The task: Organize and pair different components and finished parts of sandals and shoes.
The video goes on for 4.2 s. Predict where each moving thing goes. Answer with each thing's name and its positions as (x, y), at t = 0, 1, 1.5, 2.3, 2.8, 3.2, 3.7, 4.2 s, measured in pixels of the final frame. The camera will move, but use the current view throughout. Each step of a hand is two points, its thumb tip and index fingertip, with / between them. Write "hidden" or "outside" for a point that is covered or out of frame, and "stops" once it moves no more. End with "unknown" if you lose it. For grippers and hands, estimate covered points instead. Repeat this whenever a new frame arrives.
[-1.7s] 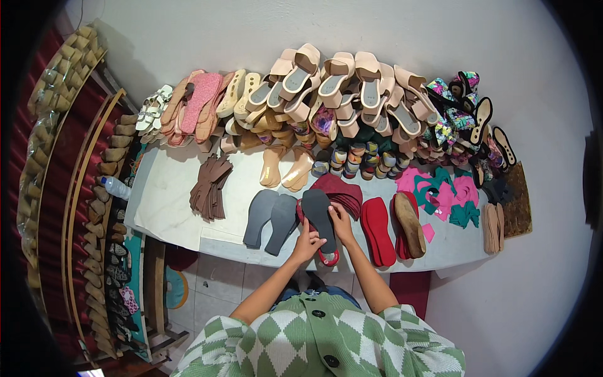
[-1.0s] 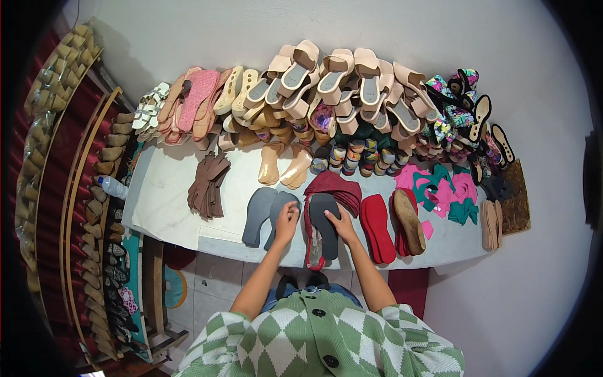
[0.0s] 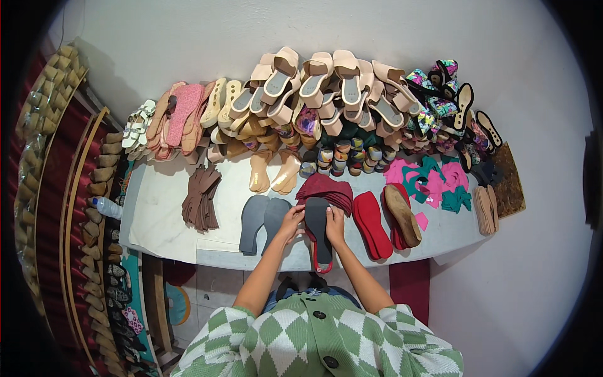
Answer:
left hand: (304, 212)/(306, 208) (306, 209)/(303, 210) (309, 204)/(309, 200) (310, 203)/(309, 202) (306, 203)/(304, 202) (304, 203)/(302, 202) (303, 205)/(301, 203) (311, 198)/(308, 197)
right hand: (329, 209)/(329, 209) (325, 209)/(328, 200) (323, 210)/(325, 202) (328, 211)/(327, 203) (318, 236)/(331, 214) (321, 244)/(331, 221) (319, 245)/(328, 222) (317, 246)/(324, 223)

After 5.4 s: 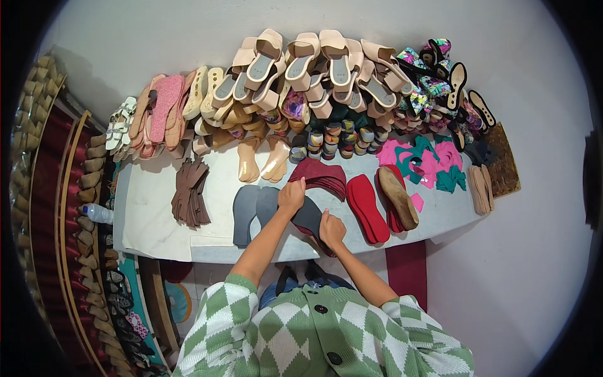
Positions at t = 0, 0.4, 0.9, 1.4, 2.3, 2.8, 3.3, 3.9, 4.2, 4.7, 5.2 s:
left hand: (304, 179)/(299, 193) (305, 180)/(300, 193) (303, 179)/(298, 192) (303, 181)/(299, 195) (320, 206)/(313, 208) (317, 207)/(313, 209) (273, 191)/(281, 197) (285, 191)/(290, 198) (286, 191)/(290, 199) (290, 188)/(293, 196) (290, 188)/(292, 194)
right hand: (327, 211)/(325, 224) (326, 211)/(326, 225) (326, 206)/(324, 215) (326, 209)/(324, 218) (328, 214)/(327, 224) (328, 216)/(326, 226) (328, 209)/(326, 217) (318, 193)/(316, 203) (313, 188)/(316, 203) (328, 196)/(323, 203) (333, 210)/(331, 217)

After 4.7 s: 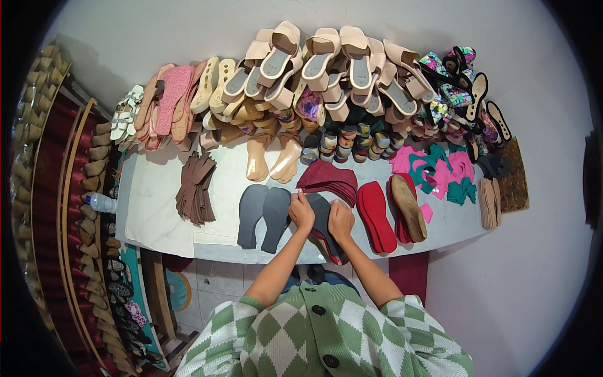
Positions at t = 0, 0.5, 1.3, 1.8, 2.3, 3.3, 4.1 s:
left hand: (299, 190)/(302, 198) (299, 190)/(301, 196) (299, 188)/(299, 193) (305, 181)/(300, 188) (306, 181)/(301, 192) (301, 187)/(298, 194) (309, 209)/(299, 219)
right hand: (338, 201)/(333, 207) (342, 216)/(339, 222) (345, 218)/(336, 228) (335, 218)/(332, 227) (330, 219)/(329, 227) (335, 246)/(340, 225) (347, 244)/(333, 244)

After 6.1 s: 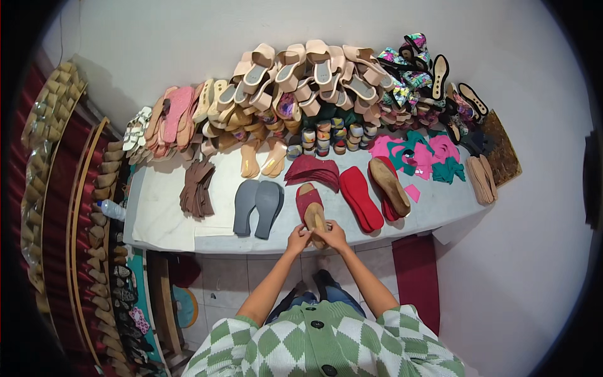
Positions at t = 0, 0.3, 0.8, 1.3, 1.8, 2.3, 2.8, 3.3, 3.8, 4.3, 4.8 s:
dark gray outsole: hidden hidden hidden hidden hidden hidden hidden (301, 215) (302, 210) (280, 204) (274, 206)
red sandal on wooden last: (312, 214) (314, 217) (315, 216) (311, 220) (309, 220) (310, 219) (296, 225) (292, 224) (292, 222) (275, 216) (270, 220)
left hand: (309, 231)/(306, 227) (308, 243)/(307, 237) (308, 248)/(307, 233) (309, 219)/(296, 214) (316, 228)/(295, 212) (312, 227)/(296, 216) (293, 228)/(280, 219) (301, 231)/(280, 218) (300, 235)/(279, 217) (285, 224)/(277, 213) (280, 227)/(275, 217)
right hand: (313, 231)/(326, 223) (310, 232)/(323, 228) (325, 237)/(325, 225) (368, 210)/(367, 200) (345, 220)/(342, 212) (315, 226)/(319, 215) (307, 230)/(306, 220) (305, 238)/(303, 224) (306, 232)/(304, 220) (313, 148)/(309, 134) (302, 148)/(303, 137)

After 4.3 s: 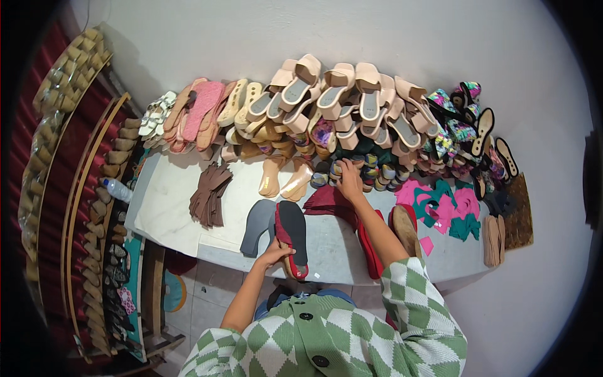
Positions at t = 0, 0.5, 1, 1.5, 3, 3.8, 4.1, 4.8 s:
dark gray outsole: (294, 229) (287, 230) (309, 225) (321, 226) (312, 235) (314, 234) stops
red sandal on wooden last: (285, 240) (280, 243) (303, 237) (316, 240) (308, 247) stops
striped block heel with dark tip: (337, 169) (328, 171) (333, 227) (347, 234) (332, 248) stops
left hand: (295, 252)/(288, 236) (289, 254)/(285, 240) (307, 247)/(311, 237) (321, 251)/(323, 237) (301, 213)/(302, 211) (305, 210)/(306, 209) (306, 210)/(308, 211) (308, 210)/(303, 209)
right hand: (340, 179)/(340, 164) (330, 179)/(333, 168) (335, 225)/(337, 221) (340, 233)/(352, 226) (319, 253)/(337, 240) (321, 252)/(339, 241) (322, 252)/(340, 242) (321, 256)/(344, 244)

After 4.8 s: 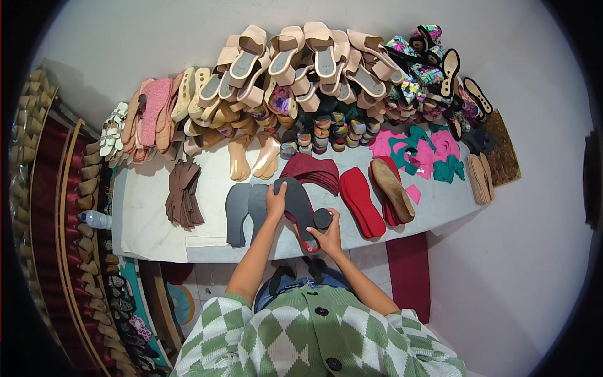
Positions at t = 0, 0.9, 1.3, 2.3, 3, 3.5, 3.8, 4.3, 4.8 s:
striped block heel with dark tip: (322, 219) (324, 221) (323, 220) (337, 226) stops
left hand: (284, 184)/(279, 183) (282, 188)/(280, 186) (289, 203)/(274, 185) (304, 216)/(285, 189) (306, 213)/(285, 189) stops
right hand: (309, 228)/(329, 210) (309, 230)/(330, 212) (309, 231)/(330, 211) (331, 232)/(335, 222) (325, 237)/(335, 224) stops

